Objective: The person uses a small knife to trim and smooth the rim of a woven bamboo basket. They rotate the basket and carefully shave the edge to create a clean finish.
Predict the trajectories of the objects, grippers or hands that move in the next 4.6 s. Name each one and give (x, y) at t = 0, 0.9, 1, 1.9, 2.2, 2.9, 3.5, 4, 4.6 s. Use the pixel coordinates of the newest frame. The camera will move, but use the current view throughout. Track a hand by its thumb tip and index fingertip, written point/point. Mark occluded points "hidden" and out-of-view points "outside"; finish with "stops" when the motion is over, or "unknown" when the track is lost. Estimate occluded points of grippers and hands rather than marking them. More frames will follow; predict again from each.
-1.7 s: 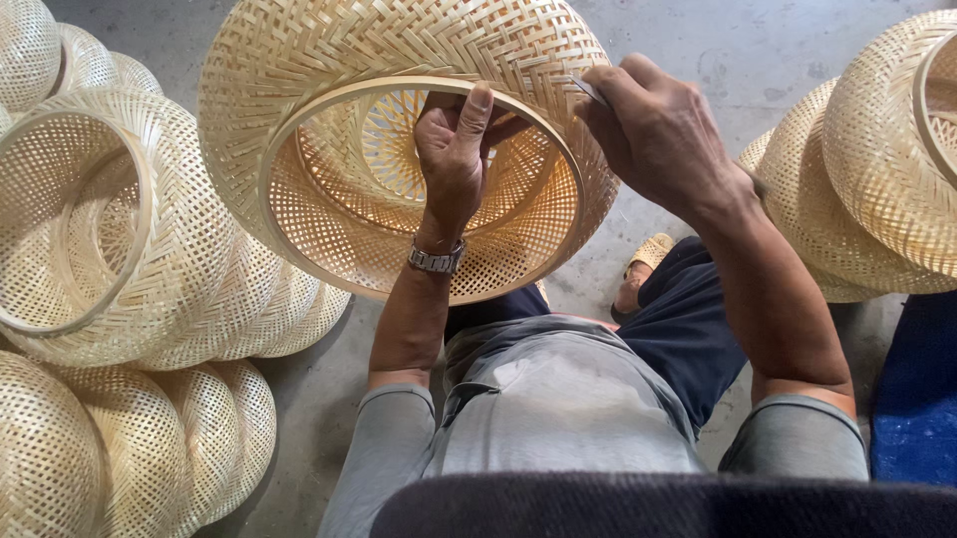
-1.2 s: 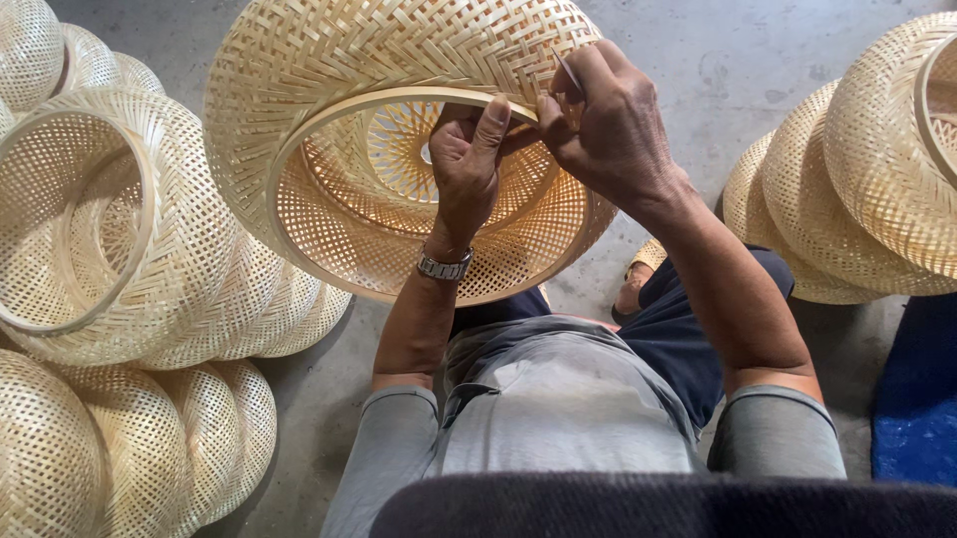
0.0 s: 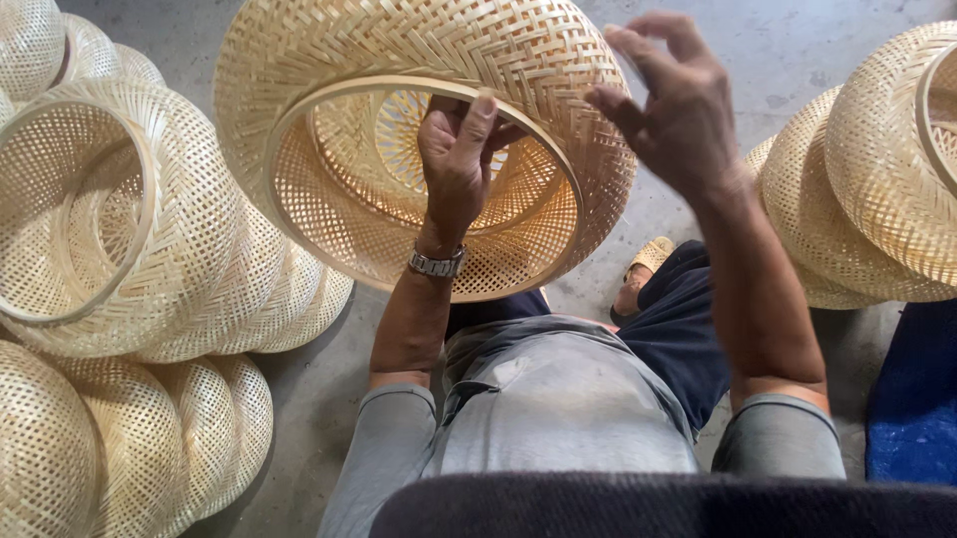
round woven bamboo basket: (423, 134) (430, 139) (429, 140) (488, 142) (578, 164) (602, 196) (598, 200) stops
small knife with wooden handle: (634, 69) (579, 34) (579, 34) hidden hidden (783, 267) (743, 239) (737, 233) (734, 240)
left hand: (481, 101)/(499, 99) (515, 120)/(535, 120) (515, 121)/(534, 119) (568, 72)/(580, 74) (664, 129)/(680, 122) (695, 248)/(715, 192) (693, 269)/(711, 195) (689, 272)/(703, 197) (683, 277)/(697, 203)
right hand: (588, 91)/(608, 49) (556, 61)/(565, 20) (557, 61)/(566, 22) (629, 210)/(646, 169) (668, 263)/(701, 238) (751, 265)/(757, 244) (712, 255)/(720, 231) (714, 247)/(722, 233) (708, 251)/(712, 236)

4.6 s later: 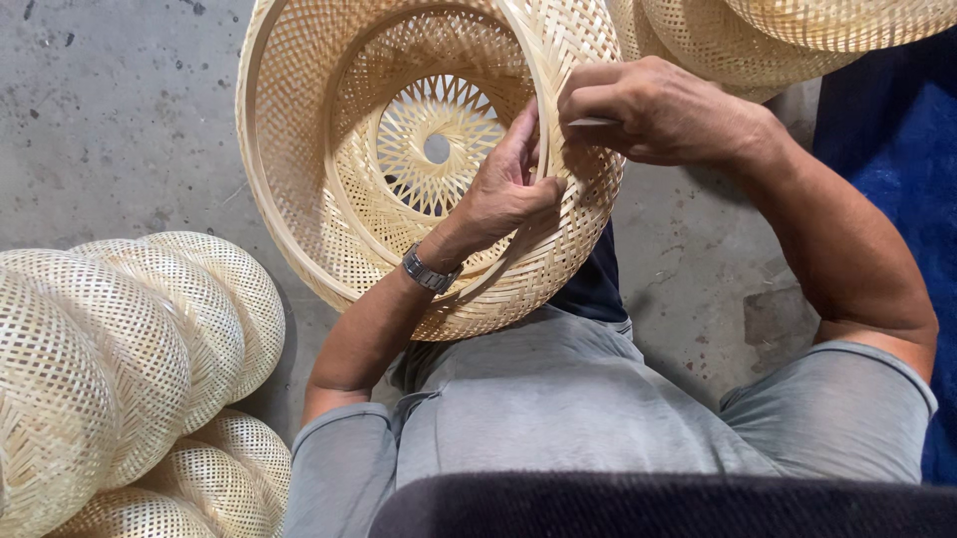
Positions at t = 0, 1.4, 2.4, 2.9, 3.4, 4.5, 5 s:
small knife with wooden handle: (598, 123) (642, 87) (653, 94) (651, 92) (657, 93) (649, 101) (642, 107)
left hand: (562, 185)/(549, 84) (520, 182)/(563, 99) (525, 183)/(570, 103) (528, 183)/(568, 113) (530, 184)/(573, 118) (530, 185)/(569, 130) (526, 186)/(568, 116)
right hand: (574, 149)/(572, 128) (575, 157)/(548, 147) (579, 161)/(556, 146) (576, 159)/(556, 146) (575, 162)/(553, 143) (581, 167)/(568, 159) (585, 167)/(553, 151)

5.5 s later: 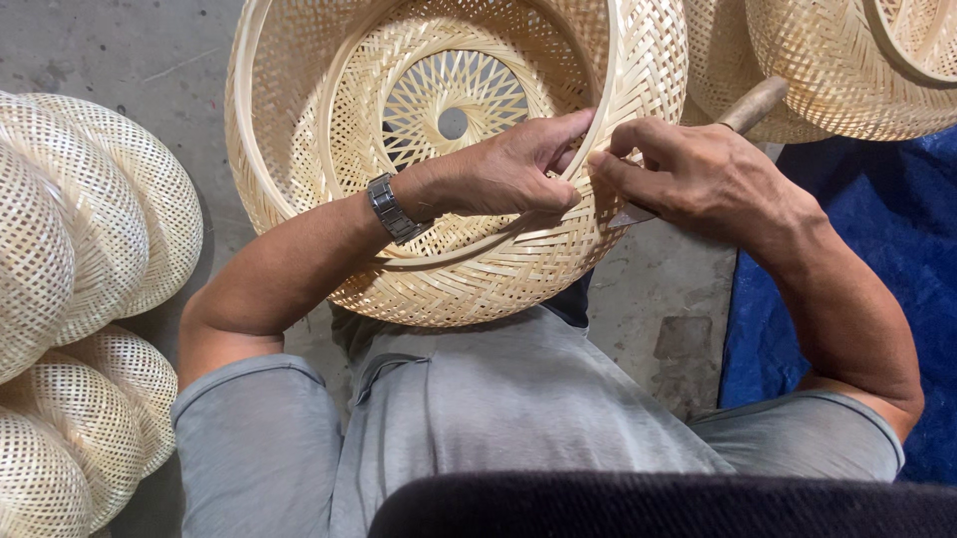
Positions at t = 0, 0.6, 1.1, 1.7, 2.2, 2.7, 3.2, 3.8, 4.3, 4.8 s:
small knife with wooden handle: (706, 143) (705, 146) (697, 155) (687, 161) (685, 159) (657, 196) (665, 182) (676, 164) (704, 149) (710, 143)
right hand: (629, 186)/(596, 161) (625, 192)/(602, 173) (623, 193)/(602, 163) (621, 200)/(604, 166) (623, 200)/(601, 162) (623, 182)/(609, 160) (608, 189)/(613, 163) (602, 183)/(624, 158) (606, 198)/(611, 154) (616, 180)/(601, 164)

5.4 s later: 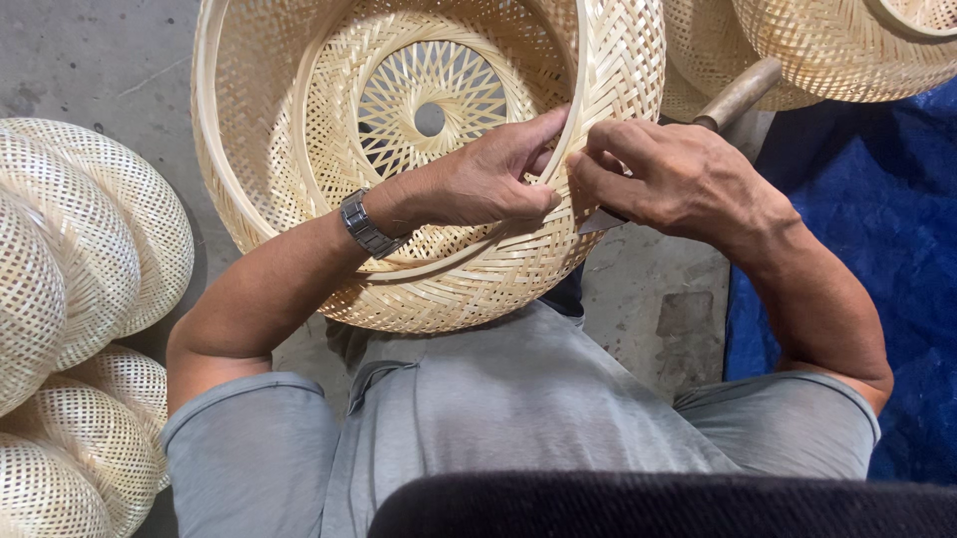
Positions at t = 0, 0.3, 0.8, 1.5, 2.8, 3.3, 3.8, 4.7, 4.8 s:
small knife with wooden handle: (691, 134) (689, 136) (683, 139) (681, 139) (688, 132) (689, 130) (681, 133) (683, 166) (681, 167)

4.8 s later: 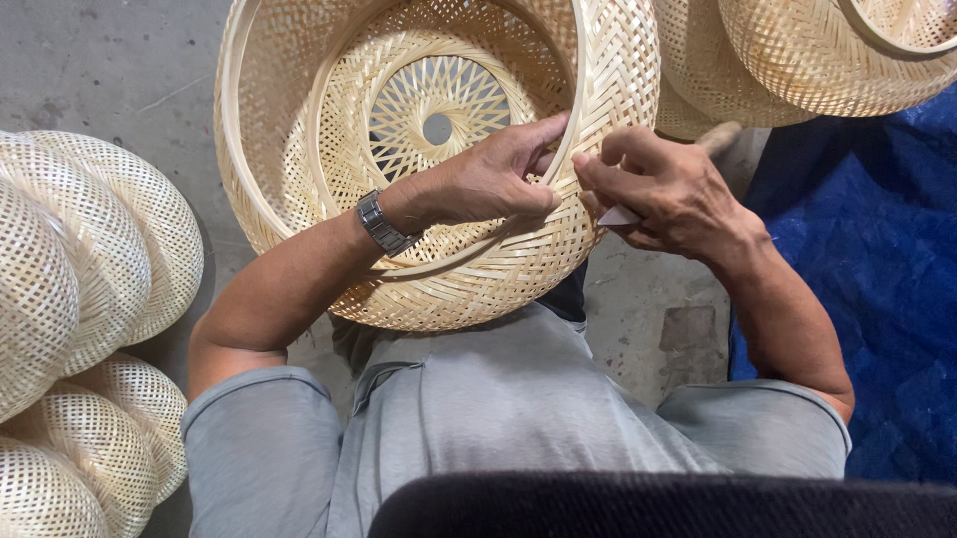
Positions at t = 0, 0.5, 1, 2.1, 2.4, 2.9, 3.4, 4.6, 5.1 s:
round woven bamboo basket: (437, 130) (436, 127) (449, 117) outside outside (183, 23) (179, 21) (160, 22) (186, 21)
small knife with wooden handle: (670, 173) (668, 203) (667, 229) (629, 69) (579, 56) (565, 58) (574, 2) (499, 102) (504, 107)
left hand: (556, 195)/(610, 128) (557, 184)/(601, 138) (602, 126)/(605, 132) outside outside outside outside outside outside
right hand: (590, 199)/(580, 165) (596, 168)/(609, 124) (658, 125)/(646, 91) (564, 52)/outside (501, 6)/outside (499, 10)/outside outside (443, 64)/outside (449, 74)/outside

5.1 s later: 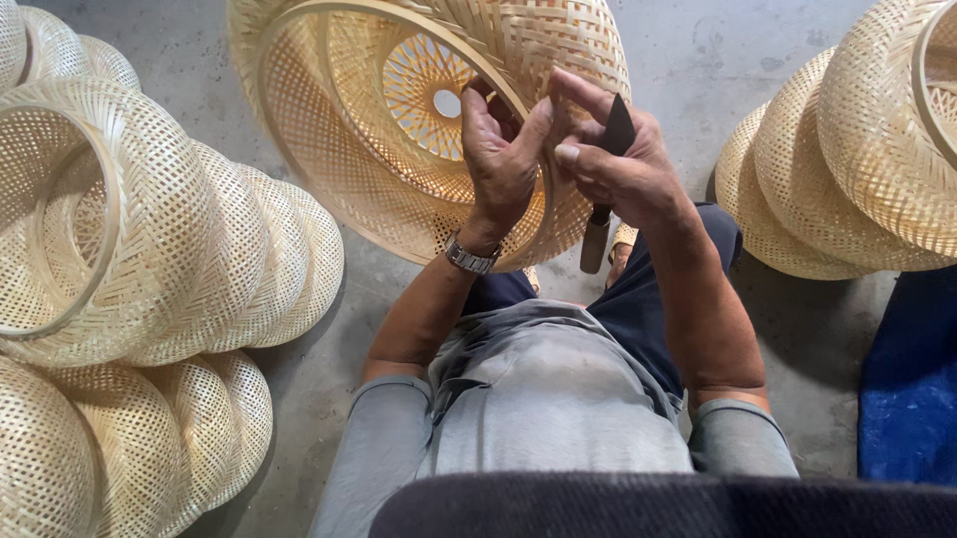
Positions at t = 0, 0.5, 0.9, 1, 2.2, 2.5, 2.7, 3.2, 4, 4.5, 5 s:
round woven bamboo basket: (431, 105) (434, 109) (429, 107) (429, 108) (462, 118) (451, 118) (448, 116) (403, 111) (388, 112) (396, 112) (448, 104)
small knife with wooden handle: (607, 181) (614, 176) (617, 179) (617, 180) hidden hidden hidden (668, 153) (591, 205) (652, 58) (685, 96)
left hand: (544, 106)/(519, 79) (556, 111)/(529, 84) (553, 113)/(532, 89) (553, 114)/(530, 88) (546, 121)/(530, 95) (541, 119)/(531, 98) (521, 130)/(523, 110) (503, 100)/(501, 63) (496, 109)/(492, 74) (515, 119)/(512, 87) (318, 11)/outside
right hand: (575, 153)/(562, 77) (586, 143)/(579, 53) (586, 148)/(575, 54) (585, 150)/(575, 55) (584, 139)/(632, 59) (582, 146)/(628, 62) (590, 151)/(631, 69) (612, 137)/(620, 92) (559, 176)/(555, 94) (591, 86)/outside (618, 75)/outside

